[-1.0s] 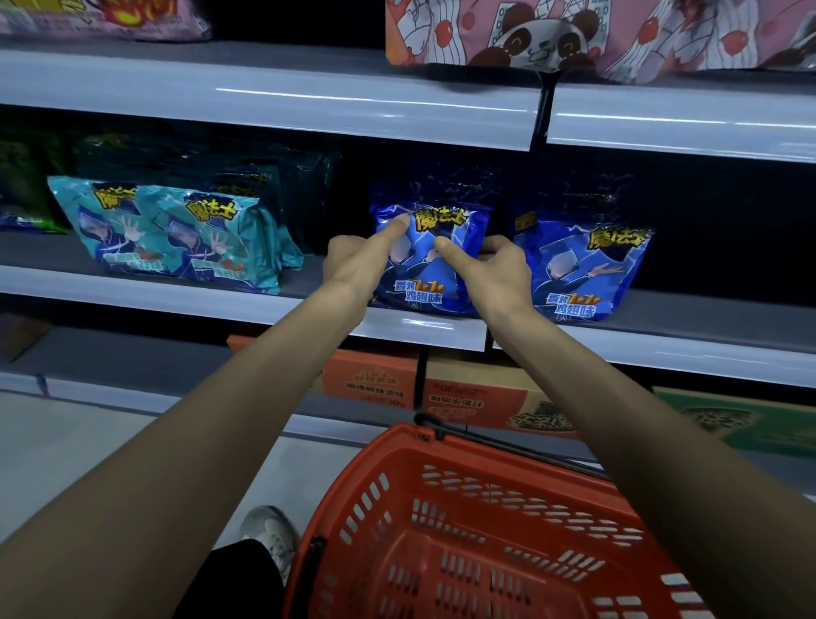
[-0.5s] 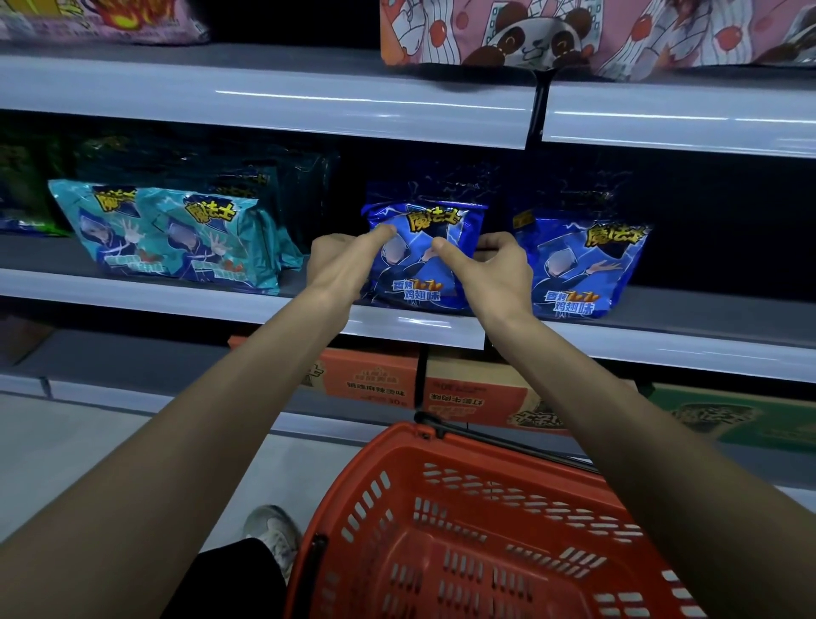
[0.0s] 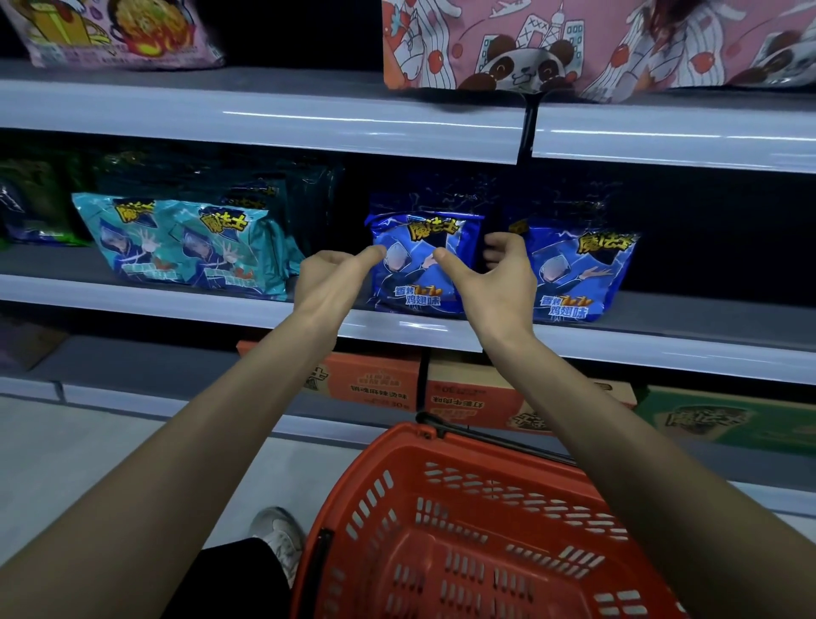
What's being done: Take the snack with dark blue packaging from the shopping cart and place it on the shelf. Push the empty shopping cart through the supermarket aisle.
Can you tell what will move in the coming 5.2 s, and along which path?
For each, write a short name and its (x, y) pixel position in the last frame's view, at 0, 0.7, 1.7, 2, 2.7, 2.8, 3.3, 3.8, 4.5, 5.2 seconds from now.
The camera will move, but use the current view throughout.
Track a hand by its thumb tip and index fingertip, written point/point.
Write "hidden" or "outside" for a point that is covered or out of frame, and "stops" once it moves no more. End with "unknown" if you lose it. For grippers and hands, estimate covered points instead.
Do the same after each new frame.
red plastic shopping basket: (488, 549) (488, 549) (488, 549) (488, 549) (488, 549) (488, 549) (488, 549) outside outside outside
left hand: (381, 245)/(367, 266) (401, 300)/(397, 299) (431, 118)/(438, 110) outside unknown
right hand: (439, 244)/(485, 235) (614, 288)/(630, 281) (639, 135)/(616, 164) outside unknown

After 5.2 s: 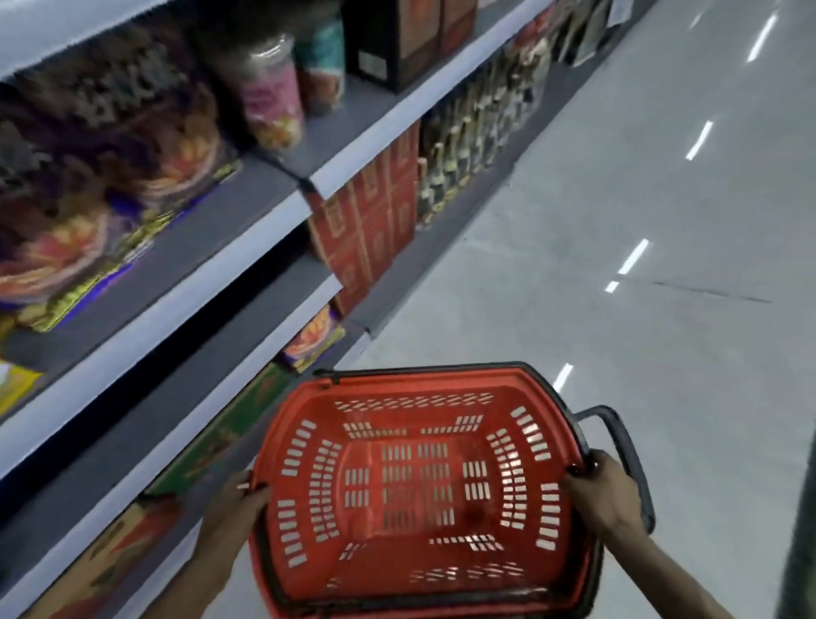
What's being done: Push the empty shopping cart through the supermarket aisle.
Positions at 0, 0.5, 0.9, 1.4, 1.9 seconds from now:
red plastic shopping basket: (421, 494) (608, 337) (657, 257) (673, 226) (669, 234)
left hand: (282, 492)/(280, 474) (480, 289)/(473, 276) (549, 196)/(551, 184) (585, 177)/(589, 165) (600, 195)/(600, 190)
right hand: (558, 474)/(572, 467) (768, 374)/(782, 375) (800, 304)/outside (788, 268)/(802, 272) (752, 264)/(767, 268)

